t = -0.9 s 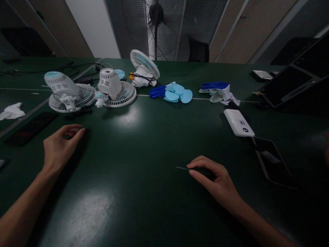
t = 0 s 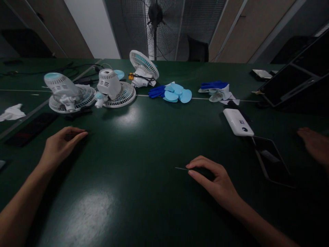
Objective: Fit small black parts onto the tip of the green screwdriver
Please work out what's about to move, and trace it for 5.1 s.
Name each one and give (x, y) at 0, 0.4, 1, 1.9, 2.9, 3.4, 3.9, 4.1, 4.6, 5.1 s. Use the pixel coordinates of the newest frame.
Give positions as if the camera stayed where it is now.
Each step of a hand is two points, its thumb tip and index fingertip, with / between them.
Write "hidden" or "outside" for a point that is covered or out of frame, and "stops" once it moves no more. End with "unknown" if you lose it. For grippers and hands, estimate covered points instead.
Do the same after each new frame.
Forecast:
small black plastic casing: (81, 134) (87, 134) (158, 178) (161, 178) (62, 131) (65, 132) (65, 132) (65, 132) (65, 132) (149, 171)
small green circuit board: hidden hidden (163, 178) hidden hidden hidden (61, 129) (63, 130) (65, 129) (156, 169)
left hand: (89, 135)/(84, 133) (94, 136)/(93, 132) (166, 183)/(167, 179) (165, 185)/(168, 178) (63, 137)/(61, 130) unknown
right hand: (191, 172)/(187, 169) (190, 172)/(186, 169) (189, 177)/(185, 175) (188, 177)/(184, 176) (188, 176)/(185, 174) (189, 176)/(185, 174) (188, 176)/(184, 175) (188, 176)/(184, 175) stops

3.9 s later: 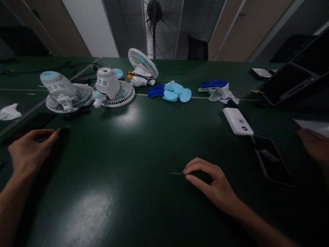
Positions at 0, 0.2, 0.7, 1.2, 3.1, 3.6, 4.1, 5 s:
small black plastic casing: (63, 132) (63, 132) (63, 132) (148, 172) (64, 134) stops
small green circuit board: (59, 130) (60, 130) (62, 129) (155, 170) hidden hidden hidden (67, 131)
left hand: (60, 135)/(52, 134) (63, 134)/(56, 133) (63, 134)/(56, 133) (152, 172)/(154, 166) unknown

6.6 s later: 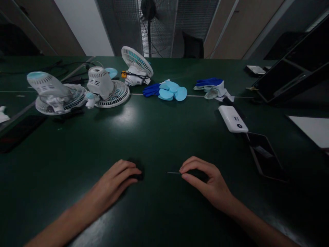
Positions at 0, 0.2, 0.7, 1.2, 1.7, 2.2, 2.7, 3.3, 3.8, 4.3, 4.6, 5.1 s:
small black plastic casing: (135, 174) (75, 138) (70, 136) (70, 136) (70, 136) (70, 136) (69, 136) (133, 167) (154, 177) (155, 179) (148, 184) (69, 135)
small green circuit board: (116, 164) (96, 156) (63, 143) hidden hidden hidden hidden (140, 165) (160, 176) hidden hidden hidden
left hand: (131, 177)/(138, 171) (83, 144)/(83, 137) (59, 149)/(56, 146) (62, 138)/(56, 133) (72, 138)/(70, 131) (68, 139)/(65, 134) (69, 140)/(66, 134) (138, 169)/(143, 161) (158, 182)/(163, 174) (159, 182)/(164, 176) (144, 186)/(153, 182) (69, 140)/(68, 133)

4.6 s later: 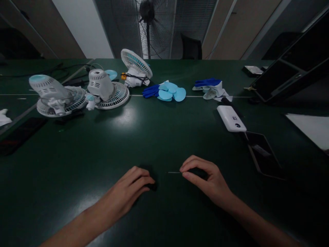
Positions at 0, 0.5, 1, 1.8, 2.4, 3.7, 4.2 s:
small black plastic casing: (149, 183) (70, 137) (72, 137) (72, 137) (71, 137) (155, 172) (157, 172)
small green circuit board: hidden hidden hidden hidden (70, 136) (161, 172) hidden
left hand: (144, 186)/(153, 181) (70, 141)/(69, 134) (58, 149)/(55, 147) (70, 142)/(69, 134) (70, 141)/(68, 135) (158, 176)/(164, 168) (160, 179)/(165, 171)

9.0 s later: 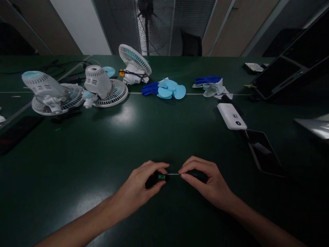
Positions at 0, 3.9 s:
small green circuit board: (162, 177) (61, 140)

